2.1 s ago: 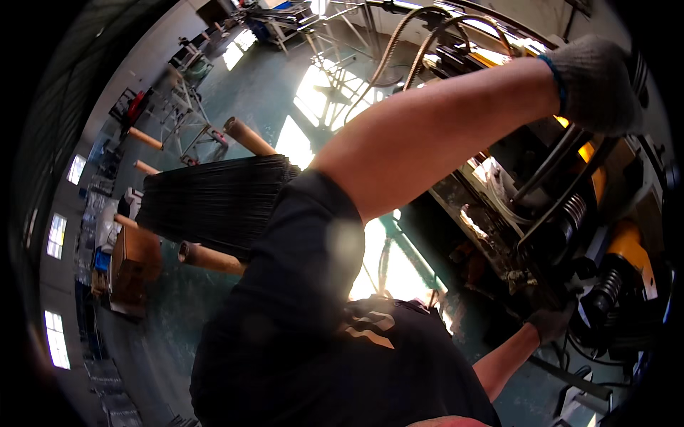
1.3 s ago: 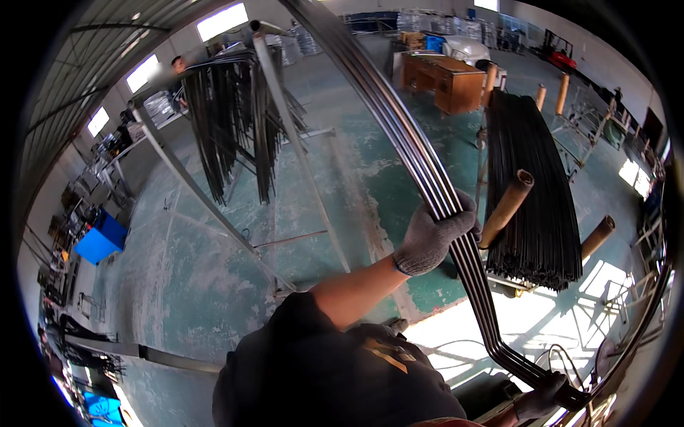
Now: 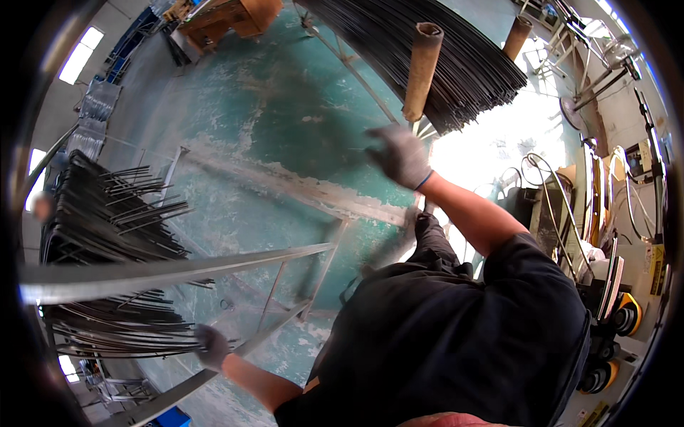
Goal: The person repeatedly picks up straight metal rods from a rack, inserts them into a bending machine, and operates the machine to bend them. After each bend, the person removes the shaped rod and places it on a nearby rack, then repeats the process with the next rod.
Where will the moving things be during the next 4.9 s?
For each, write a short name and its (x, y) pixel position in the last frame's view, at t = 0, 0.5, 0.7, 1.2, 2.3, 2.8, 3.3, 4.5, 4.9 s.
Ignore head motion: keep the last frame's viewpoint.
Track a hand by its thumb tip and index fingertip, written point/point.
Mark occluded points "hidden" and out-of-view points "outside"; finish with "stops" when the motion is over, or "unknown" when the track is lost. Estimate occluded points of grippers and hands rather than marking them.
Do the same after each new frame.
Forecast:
bundle of dark metal rods: hidden hidden (442, 29) (461, 14) (489, 119) (597, 223) (610, 256) (613, 284) (612, 281)
left hand: (194, 339)/(194, 331) (337, 174)/(342, 173) (358, 146)/(362, 147) (416, 97)/(416, 99) (491, 68)/(490, 66) (603, 168)/(606, 169) (622, 147)/(626, 156) (622, 191)/(621, 198) (616, 209)/(618, 211)
right hand: (374, 154)/(375, 136) (436, 93)/(442, 90) (436, 95)/(440, 96) (449, 78)/(458, 85) (539, 307)/(538, 315) (558, 312)/(560, 309) (563, 360)/(563, 359) (578, 364)/(576, 359) (581, 360)/(575, 358)

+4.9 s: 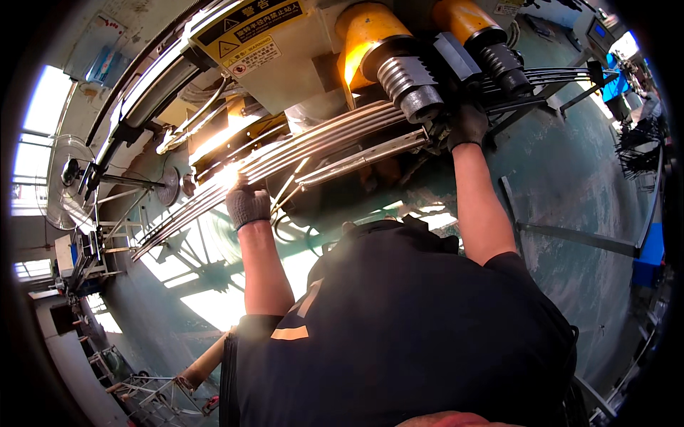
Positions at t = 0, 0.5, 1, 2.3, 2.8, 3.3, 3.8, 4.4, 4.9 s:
bundle of dark metal rods: (347, 127) (333, 128) (265, 165) (166, 225) (247, 161) (329, 123) (329, 123) (360, 114) (382, 106)
left hand: (245, 174)/(241, 163) (230, 176)/(234, 165) (206, 208)/(216, 192) (144, 244)/(146, 234) (143, 263)/(151, 248) (262, 221)/(272, 214) (268, 213)/(276, 212) (221, 195)/(228, 182) (116, 181)/(128, 152)
right hand: (463, 88)/(457, 90) (478, 142)/(477, 138) (452, 178)/(451, 180) (415, 223)/(417, 230) (414, 222)/(412, 219) (431, 185)/(432, 184) (440, 223)/(440, 223) (474, 107)/(475, 102) (474, 79)/(465, 76)

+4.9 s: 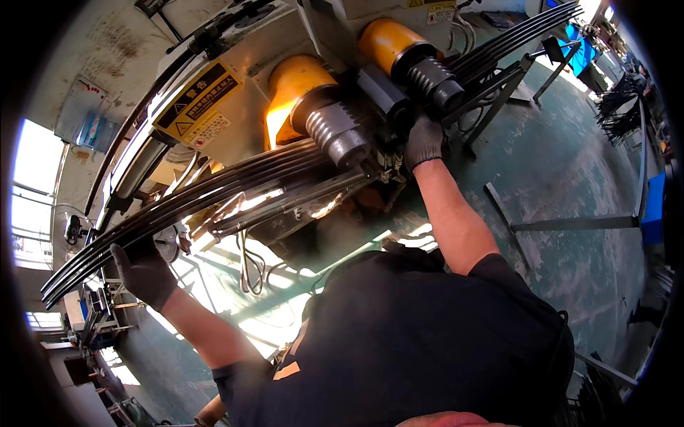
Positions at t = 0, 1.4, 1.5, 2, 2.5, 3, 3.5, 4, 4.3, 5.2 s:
bundle of dark metal rods: (310, 160) (378, 121) (377, 121) (377, 121) (384, 121) (381, 129) (375, 125) (383, 133) (384, 145) (403, 386)
left hand: (115, 245)/(122, 221) outside outside outside outside outside outside outside (228, 31)/(211, 36) outside
right hand: (417, 102)/(410, 100) (412, 95)/(409, 98) (411, 95)/(409, 97) (412, 97)/(409, 97) (418, 95)/(416, 94) (407, 115)/(404, 116) (401, 122)/(394, 120) (403, 116)/(395, 116) (403, 122)/(398, 117) (314, 337)/(308, 330)

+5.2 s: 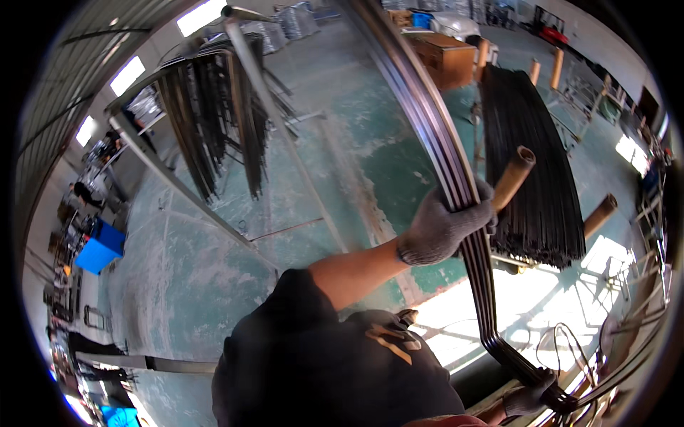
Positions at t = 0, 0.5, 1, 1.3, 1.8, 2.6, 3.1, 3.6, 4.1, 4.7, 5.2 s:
bundle of dark metal rods: (513, 361) (392, 231) (218, 75) (224, 96) hidden hidden hidden hidden hidden hidden hidden
bundle of dark metal rods: hidden hidden hidden hidden hidden (524, 180) (524, 177) (513, 221) (544, 262) (543, 401) outside
left hand: (493, 208)/(493, 196) (270, 146)/(272, 142) (217, 136)/(219, 130) (222, 189)/(228, 185) (388, 207)/(390, 209) (492, 191)/(492, 193) (520, 209)/(518, 213) (527, 219)/(529, 223) (585, 215)/(586, 220) (621, 314)/(624, 323) (612, 350)/(609, 357)
right hand: (552, 378)/(551, 375) (550, 193)/(556, 191) (241, 28)/(252, 14) (307, 139)/(310, 127) (505, 219)/(529, 220) (520, 218)/(523, 225) (531, 229)/(535, 244) (489, 372)/(490, 382) outside outside outside

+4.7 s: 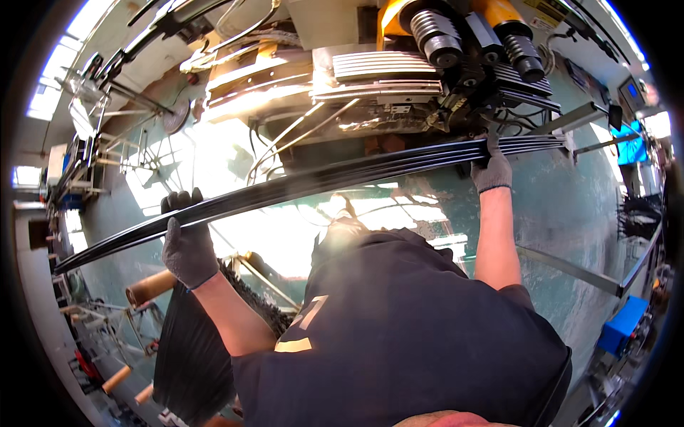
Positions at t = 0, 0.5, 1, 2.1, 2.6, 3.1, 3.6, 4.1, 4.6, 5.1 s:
bundle of dark metal rods: (337, 176) (357, 97) (382, 71) (369, 75) (364, 49) (256, 67) (202, 81) (262, 45) (355, 55) (355, 55)
left hand: (172, 220)/(169, 196) (189, 136)/(196, 129) (266, 89)/(268, 77) (251, 80)/(265, 73) (263, 77)/(266, 71) (194, 113)/(203, 101) (135, 139)/(147, 129) (130, 146)/(144, 133) (234, 153)/(252, 149) (242, 134)/(257, 134)
right hand: (492, 135)/(488, 135) (503, 78)/(496, 74) (490, 71)/(479, 66) (494, 100)/(488, 97) (479, 118)/(477, 119) (460, 150)/(455, 155) (433, 202)/(428, 208) (424, 184)/(423, 188) (435, 164)/(437, 165) (428, 184)/(430, 187)

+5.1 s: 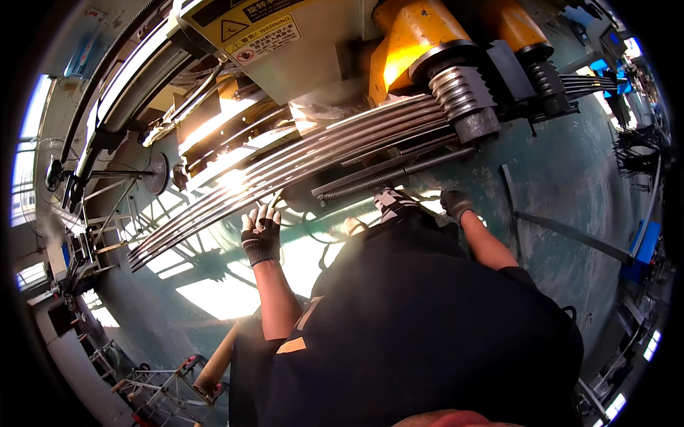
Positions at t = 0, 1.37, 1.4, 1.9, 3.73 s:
bundle of dark metal rods: (358, 136) (431, 117) (437, 115) (458, 141) (499, 114)
left hand: (242, 217)/(256, 209) (49, 158)/(64, 121) (39, 136)/(57, 100) unknown
right hand: (441, 199)/(443, 202) (504, 82)/(498, 75) (503, 80)/(497, 73) (493, 73)/(489, 64) (472, 78)/(472, 67)

